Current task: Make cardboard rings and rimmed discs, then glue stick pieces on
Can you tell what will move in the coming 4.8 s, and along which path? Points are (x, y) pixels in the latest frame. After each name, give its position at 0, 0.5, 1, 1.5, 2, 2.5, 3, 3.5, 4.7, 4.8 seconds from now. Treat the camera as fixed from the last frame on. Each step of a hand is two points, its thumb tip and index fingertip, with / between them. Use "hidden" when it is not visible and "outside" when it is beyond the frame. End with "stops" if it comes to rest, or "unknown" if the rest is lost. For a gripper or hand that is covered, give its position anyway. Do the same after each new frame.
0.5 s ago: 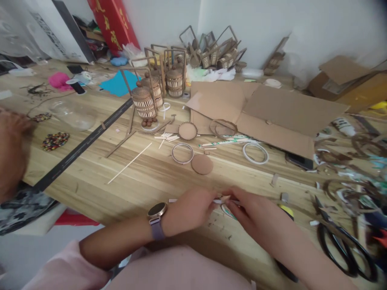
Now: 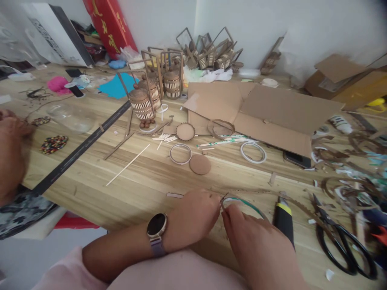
long cardboard strip: (236, 190) (235, 189) (234, 178) (227, 185) (225, 195) (227, 209) (229, 209) stops
thin tape roll with green core: (245, 214) (241, 206) (240, 199) (299, 168) (277, 160) stops
thin white tape roll: (181, 154) (181, 154) (181, 154) (181, 154) (181, 154) (181, 153) (184, 150) (231, 196) (276, 217) (276, 225)
left hand: (219, 206)/(216, 213) (215, 201)/(212, 211) (216, 196)/(212, 202) (215, 190)/(212, 200) (203, 191)/(205, 190) (183, 167)/(183, 165) (183, 158)/(183, 160) (218, 198)/(224, 194) (207, 187)/(217, 182) (203, 196)/(211, 193)
right hand: (236, 215)/(234, 225) (236, 215)/(228, 224) (223, 200)/(223, 212) (275, 181)/(289, 165) (243, 197)/(238, 196) (237, 216)/(233, 202) (236, 212)/(232, 200) (230, 212)/(224, 215) (271, 208)/(265, 208) (268, 209)/(265, 213)

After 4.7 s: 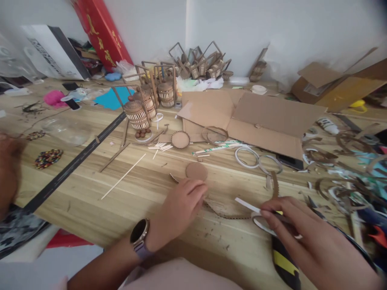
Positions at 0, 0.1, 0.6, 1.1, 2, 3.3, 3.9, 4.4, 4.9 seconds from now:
thin white tape roll: (269, 224) (271, 232) (240, 238) (236, 233) (237, 232) (238, 233) (244, 235) (244, 230) (244, 230)
left hand: (202, 196)/(212, 190) (200, 205)/(207, 201) (197, 215)/(196, 220) (198, 213)/(198, 218) (199, 218)/(201, 219) (209, 224)/(208, 221) (209, 225)/(207, 223) (210, 225)/(214, 215) (191, 220)/(199, 211)
right hand: (265, 215)/(260, 215) (262, 216)/(260, 219) (222, 212)/(225, 224) (219, 211)/(222, 219) (219, 211)/(220, 217) (220, 209)/(221, 217) (228, 212)/(228, 216) (219, 195)/(222, 196) (197, 179)/(200, 170)

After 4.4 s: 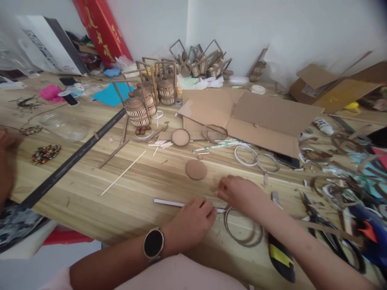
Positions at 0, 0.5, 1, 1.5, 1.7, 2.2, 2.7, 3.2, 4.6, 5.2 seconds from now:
long cardboard strip: (233, 213) (229, 211) (226, 212) (224, 212) (224, 212) (234, 212) (239, 214) (247, 215) (238, 218) (234, 219)
thin white tape roll: (243, 226) (243, 226) (243, 226) (243, 226) (243, 226) (243, 226) (243, 226) (243, 226) (241, 228) (239, 235)
flat cardboard disc: (196, 169) (193, 174) (199, 203) (198, 204) (198, 203) (197, 204) (196, 204) (202, 204) (206, 207) (198, 207)
left hand: (209, 220)/(214, 211) (190, 216)/(198, 207) (168, 207)/(170, 205) (157, 203)/(158, 207) (158, 200)/(159, 204) (182, 211)/(184, 202) (186, 199)/(191, 198) (203, 205)/(207, 203) (202, 206)/(205, 206) (186, 200)/(190, 202)
right hand: (219, 192)/(221, 192) (196, 176)/(200, 168) (208, 204)/(200, 206) (206, 205)/(202, 207) (206, 205)/(203, 209) (206, 205)/(202, 209) (206, 206)/(202, 210) (205, 205)/(206, 213) (240, 218)/(235, 214) (240, 217)/(236, 220)

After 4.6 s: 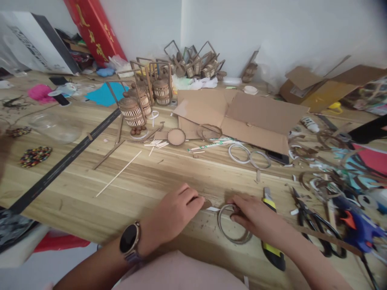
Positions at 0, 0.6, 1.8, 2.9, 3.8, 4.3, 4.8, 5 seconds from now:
long cardboard strip: (233, 213) (229, 214) (224, 213) (224, 213) (223, 211) (216, 208) (207, 204) (206, 203)
thin white tape roll: (235, 223) (234, 229) (234, 232) (234, 232) (237, 229) (235, 217) (226, 214) (223, 213)
flat cardboard disc: (202, 204) (195, 204) (193, 198) (191, 202) (196, 205) (198, 205) (185, 194) (182, 188)
left hand: (198, 203)/(201, 203) (183, 198)/(186, 200) (179, 196)/(182, 199) (178, 199)/(179, 202) (188, 202)/(184, 208) (190, 202)/(186, 208) (175, 187)/(180, 183) (186, 186)/(193, 176)
right hand: (235, 213)/(230, 210) (235, 212)/(231, 215) (204, 212)/(200, 201) (209, 208)/(206, 208) (235, 210)/(236, 215) (227, 204)/(228, 210) (220, 199)/(222, 205) (221, 200)/(221, 205)

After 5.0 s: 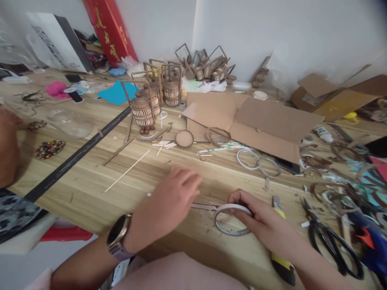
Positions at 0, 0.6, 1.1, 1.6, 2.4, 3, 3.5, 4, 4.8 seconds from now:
long cardboard strip: (215, 208) (215, 214) (214, 211) (212, 211) (209, 209) (209, 209) (214, 208) (216, 209) (211, 188)
thin white tape roll: (233, 220) (241, 222) hidden hidden hidden (246, 220) (244, 226) (244, 218) (243, 207)
flat cardboard disc: (189, 191) (181, 175) stops
left hand: (195, 189)/(202, 180) (207, 208)/(206, 218) (203, 207)/(201, 217) (200, 206)/(196, 215) (196, 205)/(195, 204) (189, 215)/(194, 208) (216, 210)/(214, 212) (216, 210)/(214, 218) (214, 187)/(213, 196)
right hand: (230, 206)/(230, 211) (227, 221)/(230, 230) (230, 211)/(230, 211) (226, 207)/(226, 211) (221, 205)/(222, 211) (223, 208)/(223, 214) (225, 210)/(222, 216) (223, 209)/(223, 213) (233, 209)/(226, 200)

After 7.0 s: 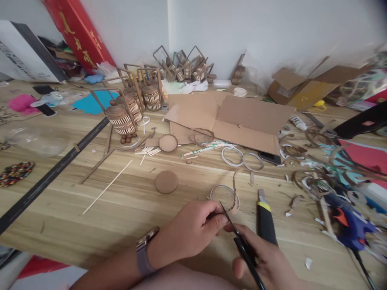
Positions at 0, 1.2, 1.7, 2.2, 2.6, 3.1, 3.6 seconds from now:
long cardboard strip: (209, 217) (156, 226) (208, 215) (150, 232) (220, 215) (212, 203) (214, 208)
black scissors: (241, 242) (306, 230) stops
left hand: (224, 216)/(223, 229) (210, 217)/(213, 222) (207, 218)/(212, 222) (210, 218)/(210, 229) (202, 214)/(205, 224) (199, 207)/(200, 217) (203, 217)/(213, 209)

